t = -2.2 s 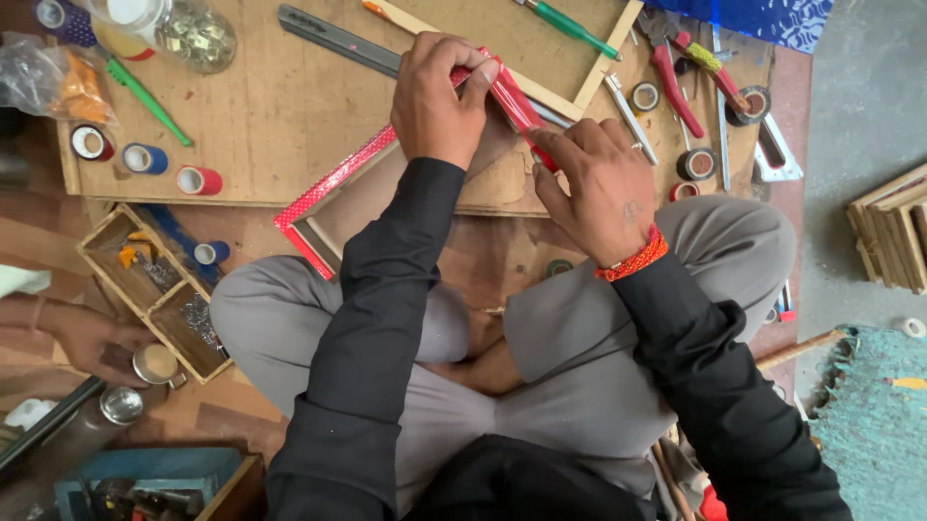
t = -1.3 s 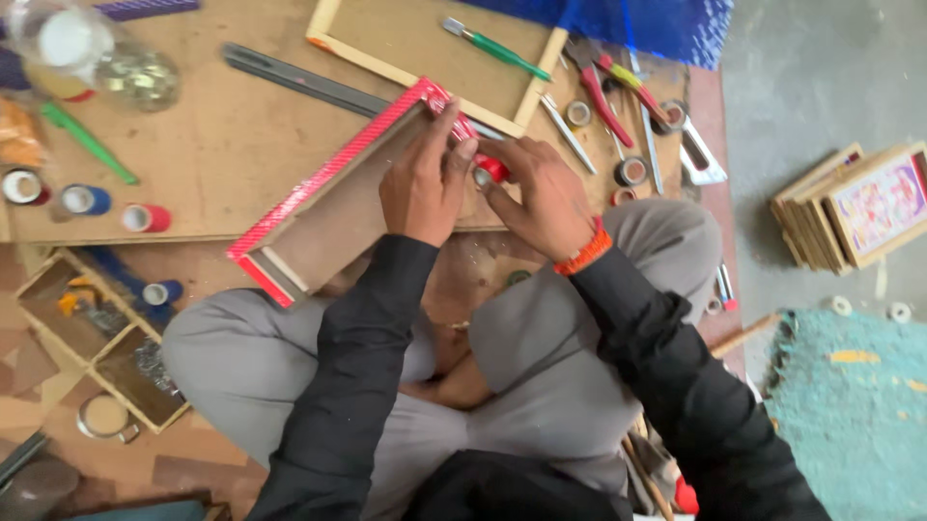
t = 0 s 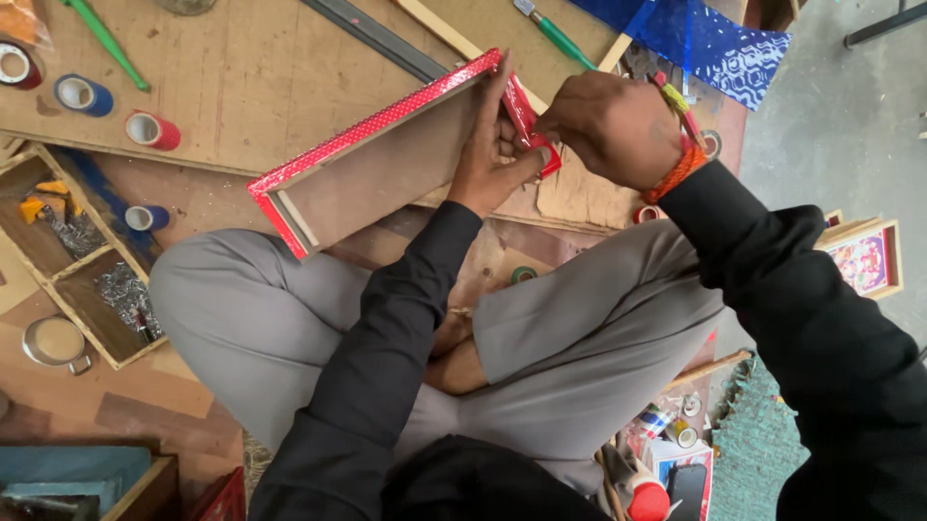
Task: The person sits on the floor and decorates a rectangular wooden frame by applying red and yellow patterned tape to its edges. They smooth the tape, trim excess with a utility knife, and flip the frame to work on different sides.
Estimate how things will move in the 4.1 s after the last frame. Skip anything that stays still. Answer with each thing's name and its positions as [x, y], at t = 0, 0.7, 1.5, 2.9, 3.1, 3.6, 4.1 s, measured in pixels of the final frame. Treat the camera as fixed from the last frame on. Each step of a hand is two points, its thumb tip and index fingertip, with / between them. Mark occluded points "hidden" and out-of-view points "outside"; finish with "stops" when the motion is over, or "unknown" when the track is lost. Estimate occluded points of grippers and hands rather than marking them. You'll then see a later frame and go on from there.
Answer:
rectangular wooden frame with red edges and blue patterned panel: [398, 156] [391, 154] [396, 156] [398, 151] [406, 145] [388, 150] [426, 54]
red patterned tape roll: [545, 156] [485, 187] [489, 205] [486, 213] [486, 213] [101, 107] hidden
left hand: [541, 160]/[503, 58] [498, 193]/[460, 82] [490, 189]/[435, 101] [494, 201]/[452, 104] [496, 199]/[461, 106] [136, 102]/[16, 12] [208, 182]/[189, 155]
right hand: [559, 137]/[549, 128] [514, 92]/[515, 50] [522, 128]/[513, 35] [517, 96]/[527, 88] [538, 149]/[551, 134] [459, 121]/[424, 72] [482, 59]/[475, 53]

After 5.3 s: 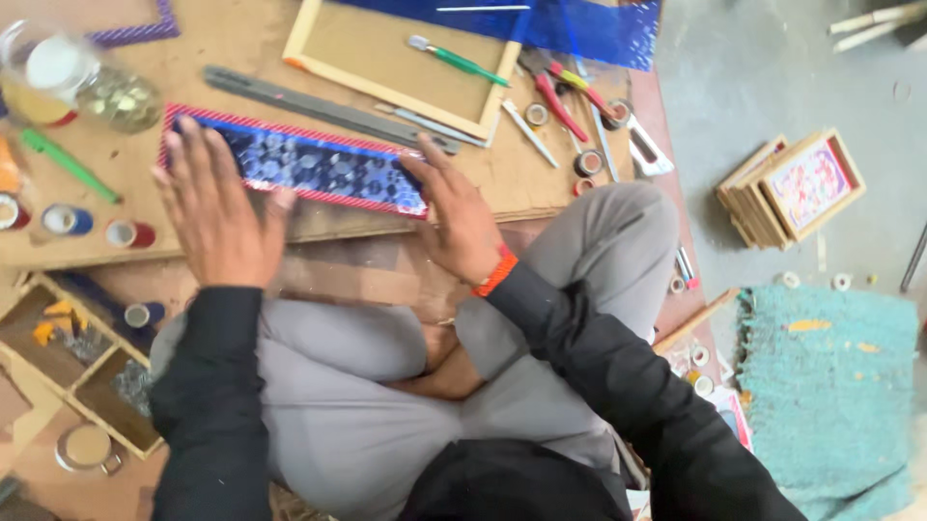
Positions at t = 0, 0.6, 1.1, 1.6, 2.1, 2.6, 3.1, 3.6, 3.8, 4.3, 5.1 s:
yellow patterned tape roll: [536, 114] [522, 128] [508, 143] [456, 225] [457, 253] [427, 229] [424, 195] [431, 195] [434, 196] [441, 196] [449, 205]
left hand: [296, 189]/[214, 131] [440, 258]/[421, 220] [453, 243]/[450, 218] [451, 247]/[440, 228] [420, 280]/[405, 249] [310, 211]/[305, 207] [183, 156]/[173, 163] [184, 152]/[168, 154] [237, 148]/[175, 138] [217, 134]/[103, 131] [429, 197]/[380, 149]
right hand: [416, 220]/[404, 153] [539, 110]/[529, 102] [517, 143]/[515, 123] [464, 228]/[468, 220] [463, 260]/[475, 252] [438, 246]/[438, 236] [439, 210]/[423, 198] [438, 222]/[427, 203] [433, 213]/[419, 201] [433, 204]/[428, 188] [544, 91]/[540, 69]

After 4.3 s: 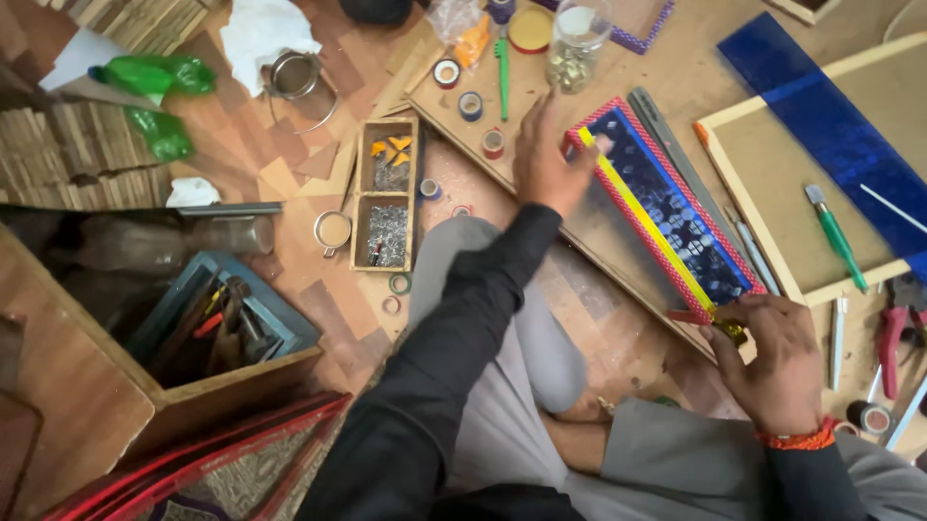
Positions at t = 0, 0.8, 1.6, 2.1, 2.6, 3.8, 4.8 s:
yellow patterned tape roll: [731, 331] [732, 344] [732, 344] [732, 344] [736, 342] [769, 327] hidden
small thin cutter blade: hidden hidden hidden [800, 325] hidden [687, 301] hidden
left hand: [604, 143]/[553, 88] [709, 319]/[720, 255] [681, 327]/[685, 294] [667, 327]/[668, 298] [737, 351]/[742, 333] [690, 324]/[696, 298] [603, 109]/[589, 109]
right hand: [710, 327]/[722, 314] [915, 342]/outside [807, 322]/[826, 317] [810, 328]/[845, 331] [749, 359]/[759, 354] [771, 336]/[787, 313] [764, 317]/[760, 302]

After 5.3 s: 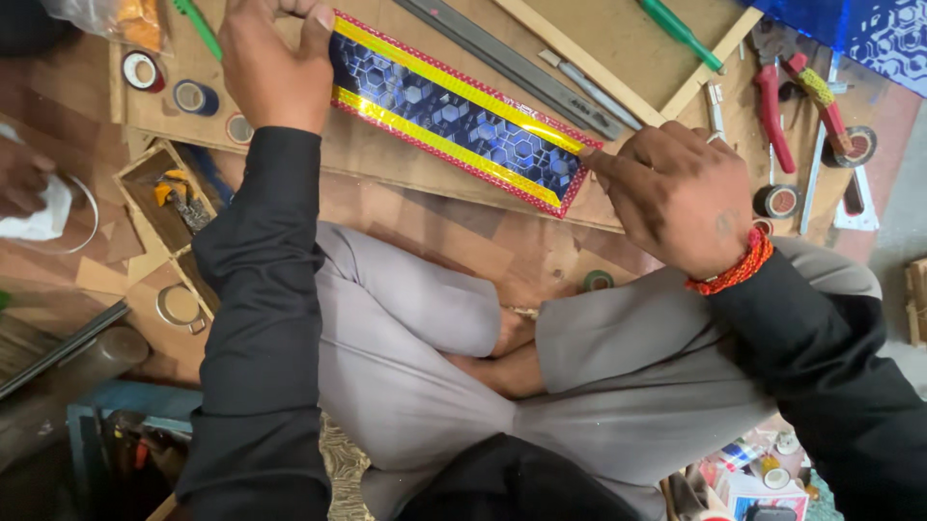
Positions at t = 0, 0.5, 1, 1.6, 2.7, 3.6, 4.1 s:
rectangular wooden frame with red edges and blue patterned panel: [456, 116] [456, 116] [456, 116] [456, 116] [456, 116] [452, 118] [524, 147]
yellow patterned tape roll: hidden hidden [596, 157] [618, 167] [620, 167] [601, 208] [693, 168]
left hand: [324, 14]/[302, 16] [309, 3]/[283, 13] [580, 137]/[557, 49] [539, 162]/[549, 114] [583, 169]/[579, 165] [296, 53]/[288, 56] [380, 155]/[375, 156]
right hand: [597, 207]/[596, 162] [602, 176]/[587, 154] [600, 171]/[609, 157] [603, 179]/[615, 151] [605, 180]/[607, 144] [615, 210]/[605, 186] [696, 165]/[705, 144]

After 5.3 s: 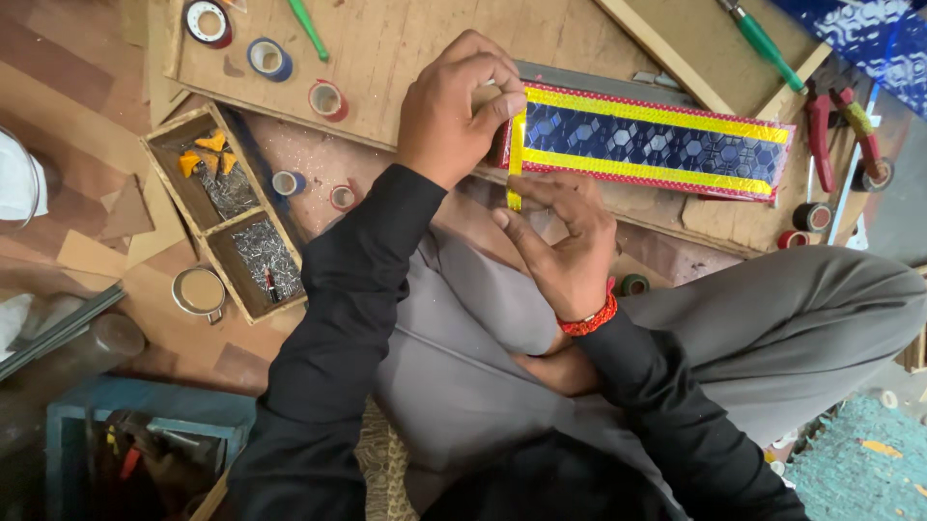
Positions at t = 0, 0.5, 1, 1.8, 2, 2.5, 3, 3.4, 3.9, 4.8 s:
yellow patterned tape roll: [517, 203] [513, 201] [512, 199] [515, 199] [516, 199] [518, 199] [521, 199] [518, 202] [519, 217] [777, 267]
small thin cutter blade: [490, 84] [492, 85] [499, 80] [458, 20] [464, 106] [496, 167] [501, 163] [499, 162] [508, 129] [728, 206]
left hand: [522, 99]/[509, 94] [524, 102]/[510, 96] [526, 97]/[511, 87] [496, 29]/[483, 17] [456, 106]/[477, 96] [489, 164]/[504, 151] [487, 161]/[505, 150] [480, 163]/[494, 148] [519, 139]/[514, 123] [770, 227]/[742, 228]
right hand: [499, 216]/[517, 183] [497, 216]/[511, 185] [498, 214]/[510, 183] [503, 214]/[513, 183] [504, 211]/[521, 190] [505, 214]/[523, 196] [510, 211]/[522, 187] [526, 202]/[528, 179] [533, 209]/[524, 189] [766, 269]/[807, 262]

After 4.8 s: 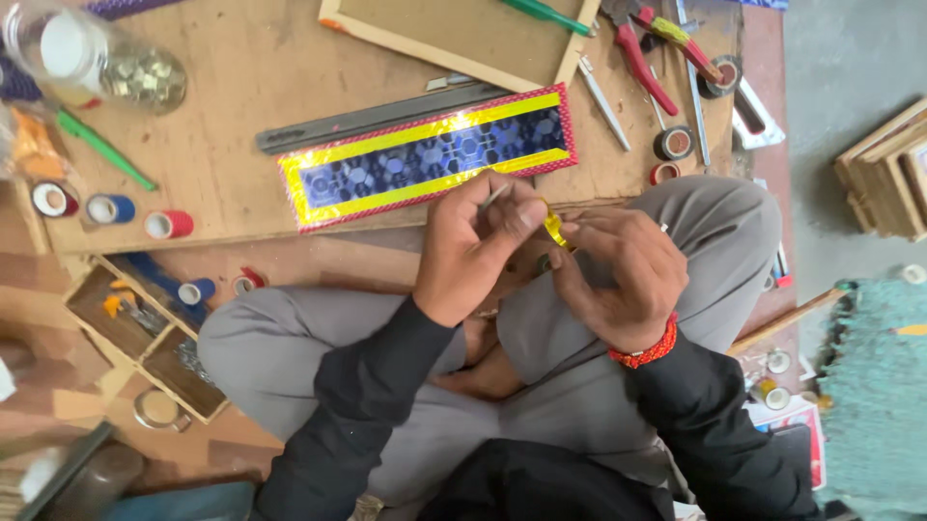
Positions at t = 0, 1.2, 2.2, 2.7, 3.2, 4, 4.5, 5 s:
yellow patterned tape roll: [562, 236] [587, 198] [599, 193] [595, 194] [595, 194] [584, 216] [599, 181] [612, 151]
small thin cutter blade: [495, 194] hidden [563, 166] [567, 169] [565, 170] [566, 167] [420, 142] [280, 118]
left hand: [535, 202]/[527, 206] [576, 123]/[555, 60] [547, 162]/[563, 145] [564, 164]/[560, 162] [552, 172]/[551, 165] [569, 138]/[555, 129] [577, 147]/[562, 139] [306, 97]/[291, 100]
right hand: [557, 241]/[576, 225] [571, 204]/[569, 172] [580, 203]/[591, 181] [580, 202]/[592, 186] [591, 201]/[586, 162] [575, 223]/[597, 137] [567, 262]/[574, 252] [604, 117]/[604, 100]

